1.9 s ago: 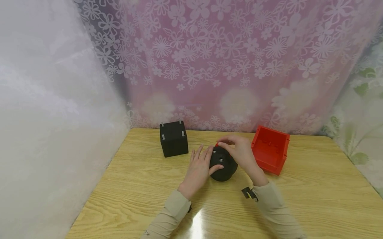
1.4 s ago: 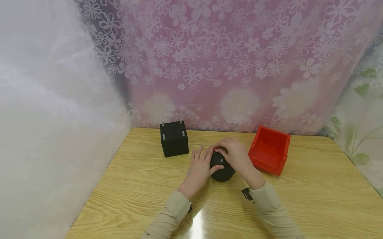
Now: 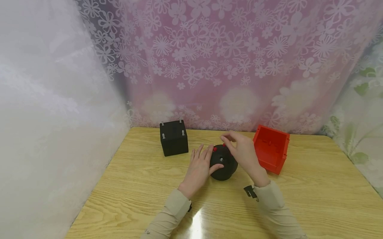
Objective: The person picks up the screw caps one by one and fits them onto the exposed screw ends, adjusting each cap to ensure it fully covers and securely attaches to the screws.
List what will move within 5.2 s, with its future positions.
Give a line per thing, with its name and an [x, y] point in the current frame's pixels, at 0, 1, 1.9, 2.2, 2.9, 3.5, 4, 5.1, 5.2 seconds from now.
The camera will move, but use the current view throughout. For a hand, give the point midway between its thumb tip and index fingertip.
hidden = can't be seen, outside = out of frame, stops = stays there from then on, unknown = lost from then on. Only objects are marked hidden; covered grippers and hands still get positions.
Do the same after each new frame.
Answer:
right hand: [224, 138] [263, 124] [273, 140] [273, 140] [273, 141] [268, 143] [266, 139] [261, 134] [260, 135]

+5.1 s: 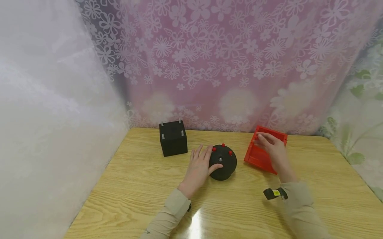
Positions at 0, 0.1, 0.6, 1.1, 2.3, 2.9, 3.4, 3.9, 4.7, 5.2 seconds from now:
small red screw cap: [256, 138] [255, 139] [244, 139] [237, 142] [222, 155] [222, 156] [222, 156] [225, 155] stops
right hand: [260, 134] [258, 135] [247, 137] [241, 140] [225, 157] [224, 158] [227, 155] [234, 150] [234, 160] [234, 160]

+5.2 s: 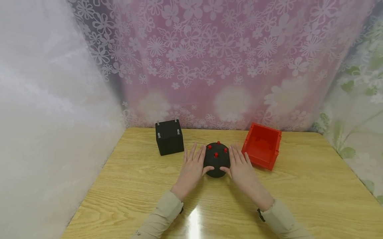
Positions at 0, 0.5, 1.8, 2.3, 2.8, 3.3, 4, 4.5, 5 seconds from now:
black cylinder with screws: [217, 160] [217, 160] [217, 155] [217, 153] [216, 150] [216, 146] [216, 141] stops
left hand: [213, 156] [213, 156] [214, 152] [213, 149] [213, 145] [213, 142] [214, 137] stops
right hand: [229, 157] [229, 158] [228, 153] [228, 151] [227, 148] [227, 144] [227, 139] [228, 137] [228, 136]

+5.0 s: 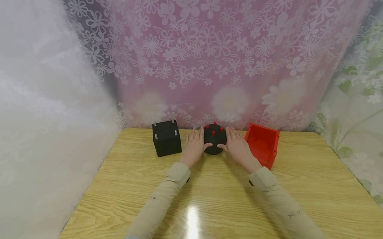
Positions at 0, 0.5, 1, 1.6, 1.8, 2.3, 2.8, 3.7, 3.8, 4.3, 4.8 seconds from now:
black cube with screws: [167, 138] [167, 138] [167, 138] [167, 138] [167, 138] [166, 138] [166, 139] [168, 142] [168, 142] [169, 144] [172, 147]
left hand: [211, 135] [204, 137] [176, 130] [163, 133] [163, 134] unknown
right hand: [226, 137] [225, 139] [199, 138] [181, 134] [179, 133] [178, 132] [178, 133] [180, 136] [180, 137] [181, 139] [183, 141]

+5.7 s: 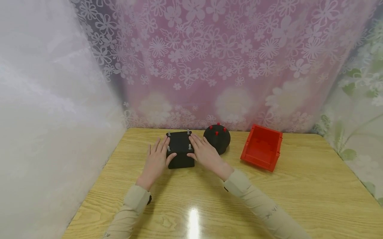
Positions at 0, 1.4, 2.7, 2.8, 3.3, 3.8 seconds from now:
black cube with screws: [180, 149] [190, 156] [199, 160] [200, 160] [205, 161] [212, 161]
left hand: [177, 146] [186, 153] [196, 157] [197, 157] unknown

